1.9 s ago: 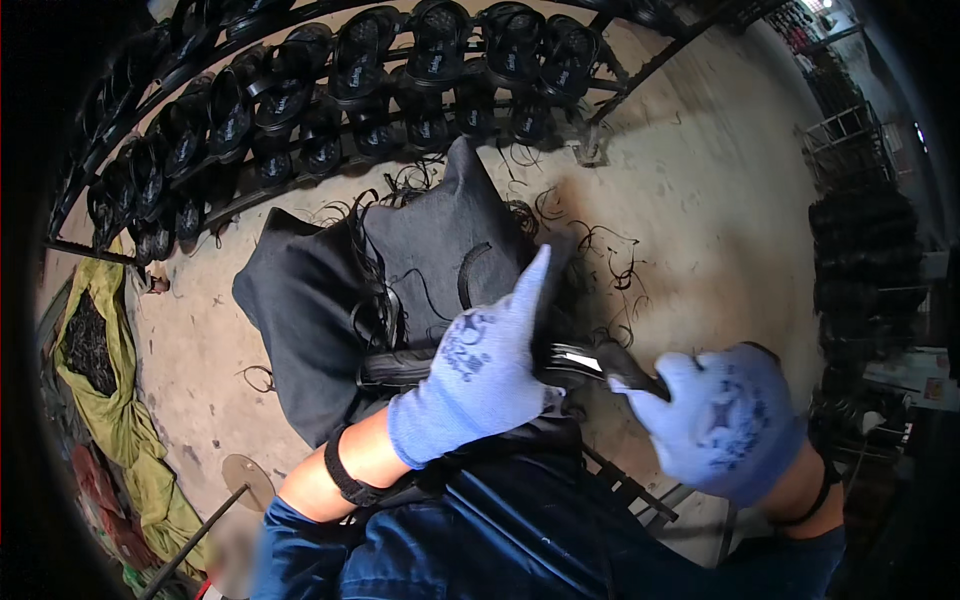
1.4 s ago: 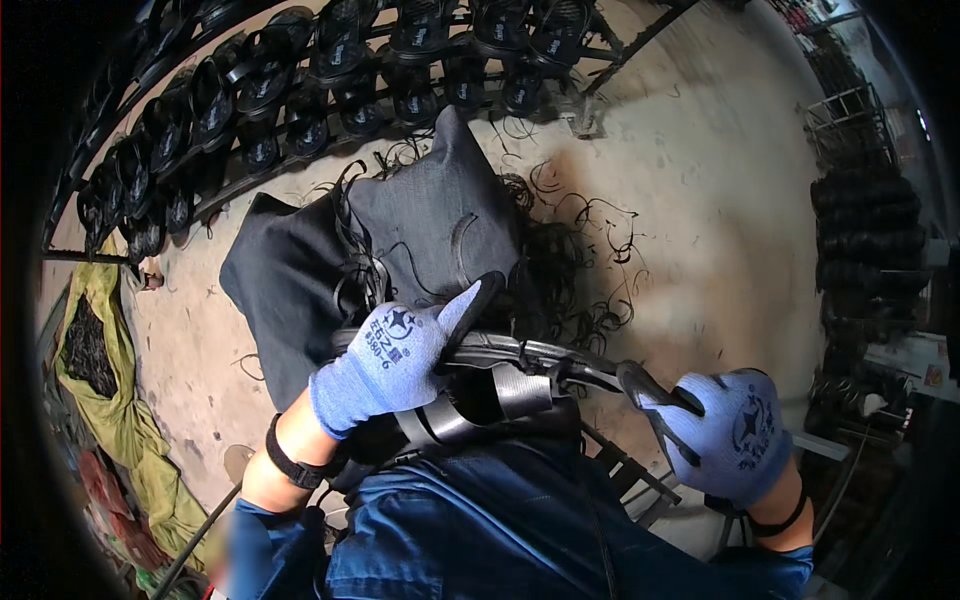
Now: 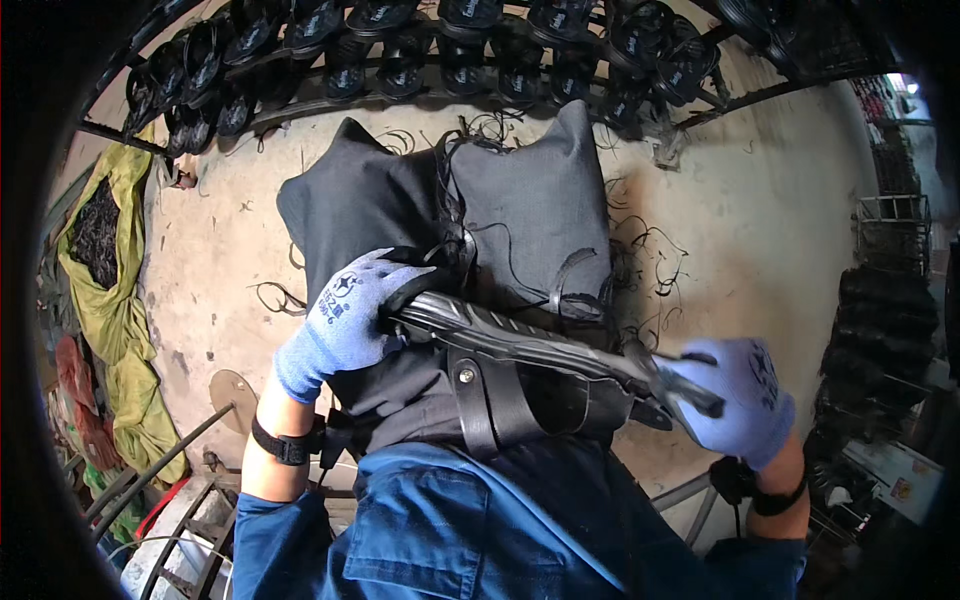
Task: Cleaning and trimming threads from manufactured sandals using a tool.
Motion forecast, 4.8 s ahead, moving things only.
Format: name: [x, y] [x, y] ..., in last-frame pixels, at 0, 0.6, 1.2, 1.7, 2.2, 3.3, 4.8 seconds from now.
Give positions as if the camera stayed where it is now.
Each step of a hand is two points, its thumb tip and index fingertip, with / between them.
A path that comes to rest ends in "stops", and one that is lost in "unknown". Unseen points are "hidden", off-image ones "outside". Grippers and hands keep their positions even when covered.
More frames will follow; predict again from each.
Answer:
trimming scissors: [648, 378] [670, 386] [626, 369] [677, 404] [563, 363] [467, 231] [681, 378]
black strapped sandal: [518, 360] [530, 366] [518, 364] [523, 375] [505, 361] [419, 245] [598, 343]
left hand: [401, 337]/[430, 272] [403, 346]/[439, 286] [404, 347]/[443, 284] [394, 342]/[443, 285] [407, 352]/[443, 291] [349, 198]/[349, 135] [691, 336]/[697, 314]
right hand: [668, 396]/[652, 363] [695, 405]/[682, 389] [646, 398]/[630, 373] [698, 432]/[689, 412] [600, 382]/[574, 365] [473, 267]/[459, 238] [672, 409]/[675, 391]

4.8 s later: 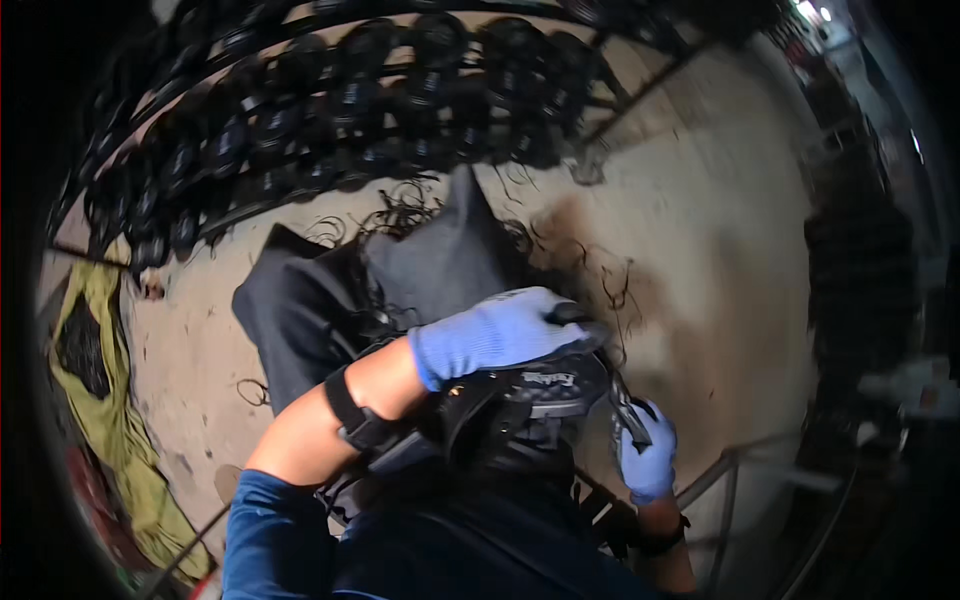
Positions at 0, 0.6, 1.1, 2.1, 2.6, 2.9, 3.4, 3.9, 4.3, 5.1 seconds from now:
trimming scissors: [619, 397] [609, 395] [591, 407] [392, 390] hidden hidden hidden hidden [245, 259] [453, 333]
black strapped sandal: [518, 387] [518, 414] [506, 426] [424, 432] [460, 397] [282, 238] hidden hidden hidden hidden
left hand: [596, 363]/[606, 337] [551, 397]/[570, 346] [532, 429]/[550, 357] [403, 455]/[342, 328] [378, 404]/[329, 320] [92, 300]/[72, 280] unknown
right hand: [617, 429]/[616, 411] [629, 414]/[610, 389] [617, 426]/[597, 408] [445, 398]/[418, 383] [599, 429]/[607, 376] [443, 370]/[438, 319] unknown

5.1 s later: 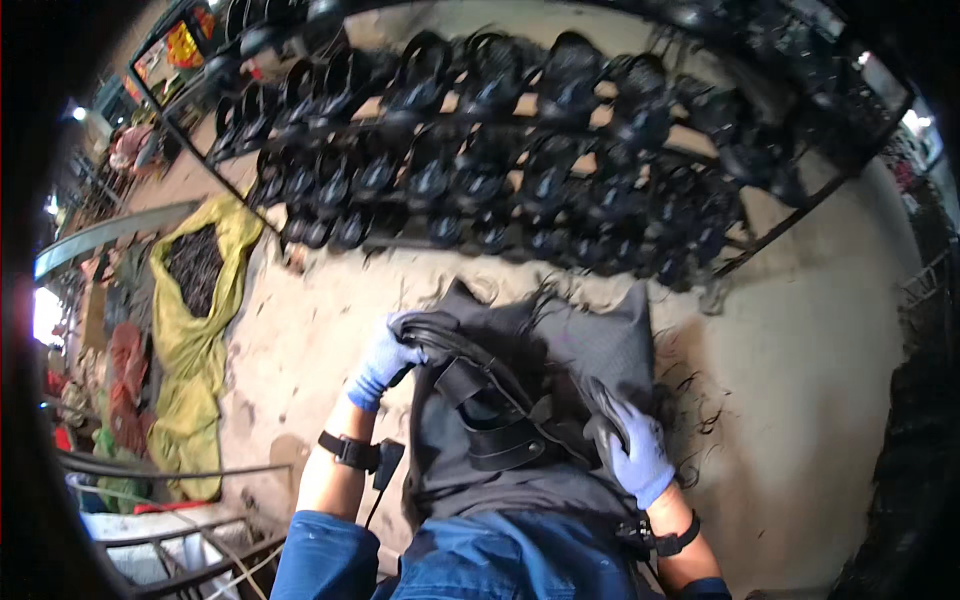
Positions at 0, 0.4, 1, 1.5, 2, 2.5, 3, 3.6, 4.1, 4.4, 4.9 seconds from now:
trimming scissors: [593, 402] [535, 419] [529, 398] [522, 387] [535, 357] [587, 360] [645, 370] [690, 335] [688, 466] [669, 497] [673, 503]
black strapped sandal: [487, 390] [465, 399] [463, 380] [431, 359] [433, 368] [484, 379] [541, 384] [579, 397] [653, 442] [659, 462] [685, 461]
left hand: [443, 355]/[445, 317] [431, 378]/[429, 345] [447, 382]/[439, 341] [446, 377]/[459, 334] [473, 382]/[489, 331] [518, 394]/[533, 327] [578, 396]/[572, 308] [596, 425]/[567, 313] [611, 454]/[657, 371] [621, 475]/[673, 402] [624, 481]/[655, 393]
right hand: [599, 430]/[598, 392] [544, 438]/[533, 417] [540, 421]/[529, 400] [537, 413]/[524, 393] [572, 386]/[538, 358] [627, 379]/[597, 361] [690, 407]/[665, 388] [718, 397]/[687, 364] [704, 499]/[698, 475] [684, 523]/[681, 501] [687, 532]/[686, 509]

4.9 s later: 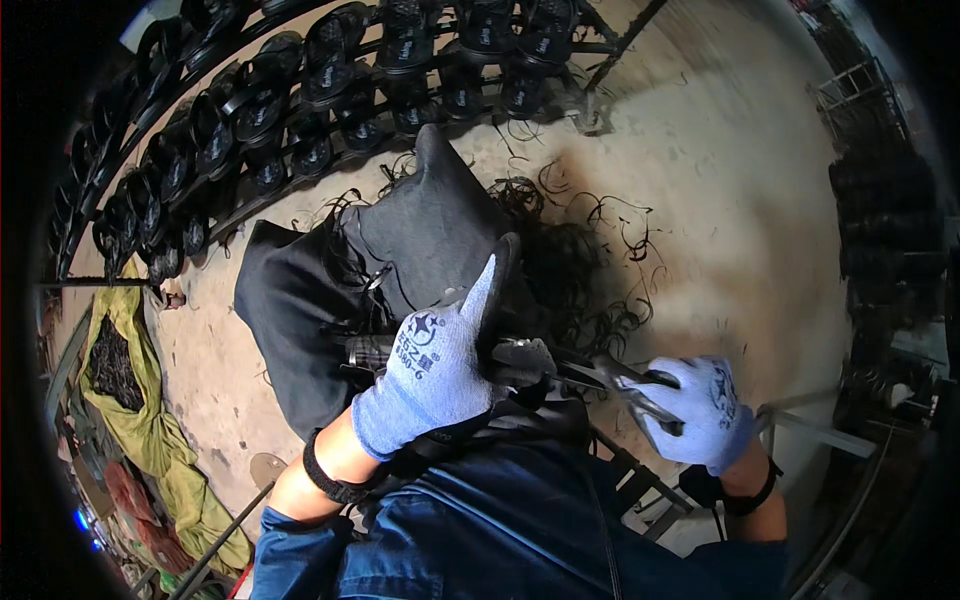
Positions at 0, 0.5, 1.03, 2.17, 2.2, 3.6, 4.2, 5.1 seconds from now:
trimming scissors: [603, 378] [591, 378] [609, 372] [528, 359] [530, 357] [365, 316] [305, 262] [314, 200]
black strapped sandal: [502, 375] [489, 385] [480, 379] [463, 388] [463, 385] [262, 344] [287, 322] [285, 316]
left hand: [518, 372]/[500, 241] [508, 399]/[510, 318] [513, 385]/[481, 280] [466, 395]/[434, 285] [461, 396]/[430, 285] [251, 330]/[230, 220] [265, 297]/[254, 242] [267, 260]/[262, 180]
right hand: [639, 411]/[622, 382] [613, 410]/[598, 388] [637, 400]/[622, 376] [546, 374]/[539, 365] [552, 373]/[547, 364] [389, 344]/[368, 323] [336, 269]/[297, 258] [356, 224]/[318, 206]

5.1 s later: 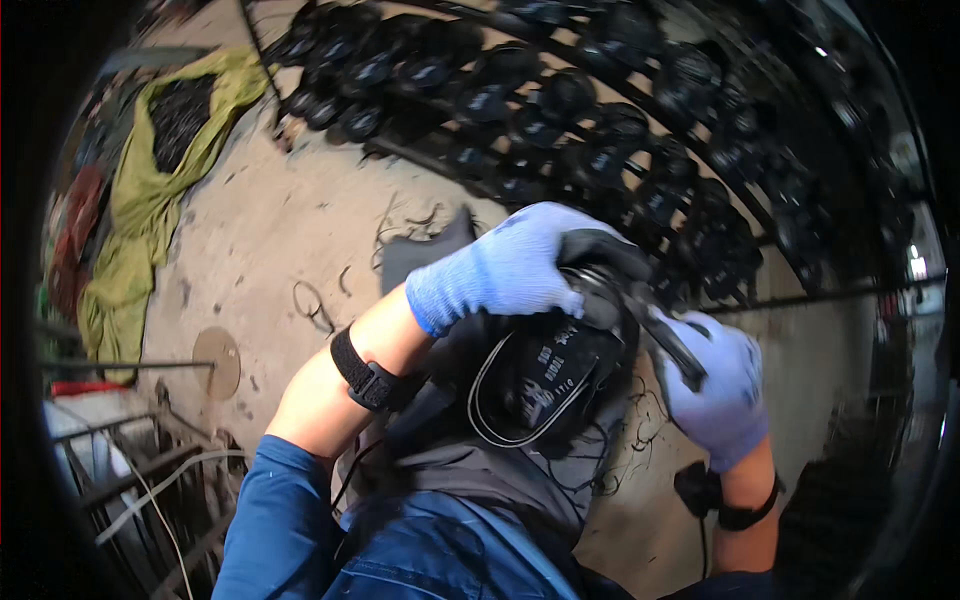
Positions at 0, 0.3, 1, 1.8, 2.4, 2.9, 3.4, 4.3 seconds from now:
trimming scissors: [648, 318] [660, 469] [672, 472] [660, 488] [637, 510] [613, 535] [624, 519] [632, 507]
black strapped sandal: [555, 360] [630, 437] [632, 463] [605, 481] [590, 484] [582, 484] [564, 479] [560, 478]
left hand: [587, 316]/[635, 266] [654, 430]/[692, 403] [658, 464]/[695, 442] [646, 490]/[689, 445] [620, 491]/[637, 465] [602, 497]/[619, 472] [593, 479]/[611, 458] [589, 483]/[612, 460]
right hand: [662, 362]/[651, 327] [653, 490]/[662, 472] [666, 498]/[674, 472] [664, 515]/[663, 489] [635, 532]/[639, 513] [604, 557]/[615, 538] [621, 538]/[627, 518] [638, 529]/[636, 513]

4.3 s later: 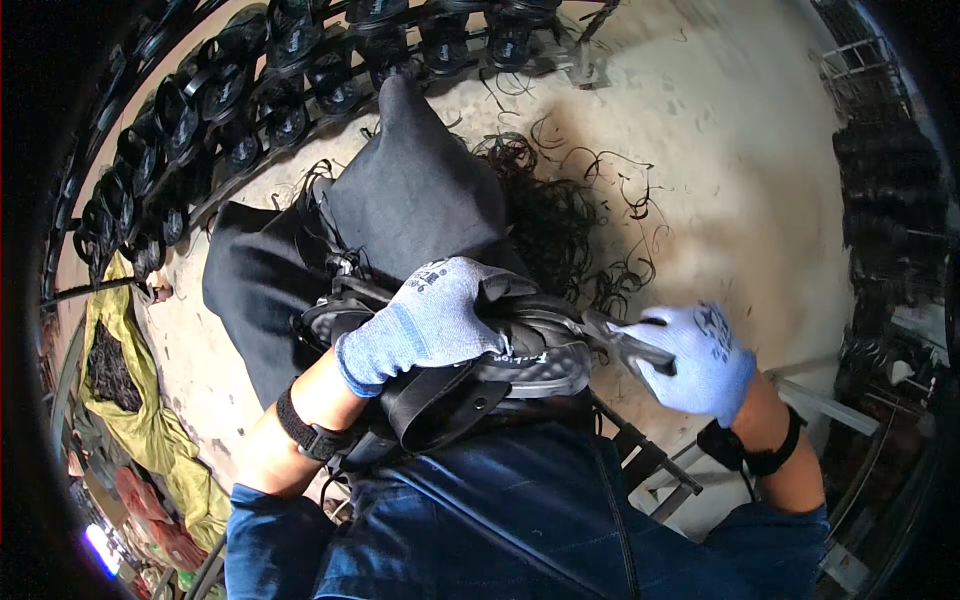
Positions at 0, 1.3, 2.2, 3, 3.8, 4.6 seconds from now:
trimming scissors: [607, 336] [608, 370] [580, 357] [523, 353] [544, 311] hidden
black strapped sandal: [465, 367] [457, 384] [455, 387] [449, 386] [420, 369] hidden
left hand: [508, 349]/[528, 295] [519, 370]/[542, 304] [505, 373]/[537, 302] [435, 379]/[447, 292] [351, 386]/[293, 273] unknown
right hand: [635, 362]/[619, 341] [637, 400]/[626, 374] [620, 381]/[601, 349] [571, 371]/[541, 349] [555, 385]/[539, 288] unknown

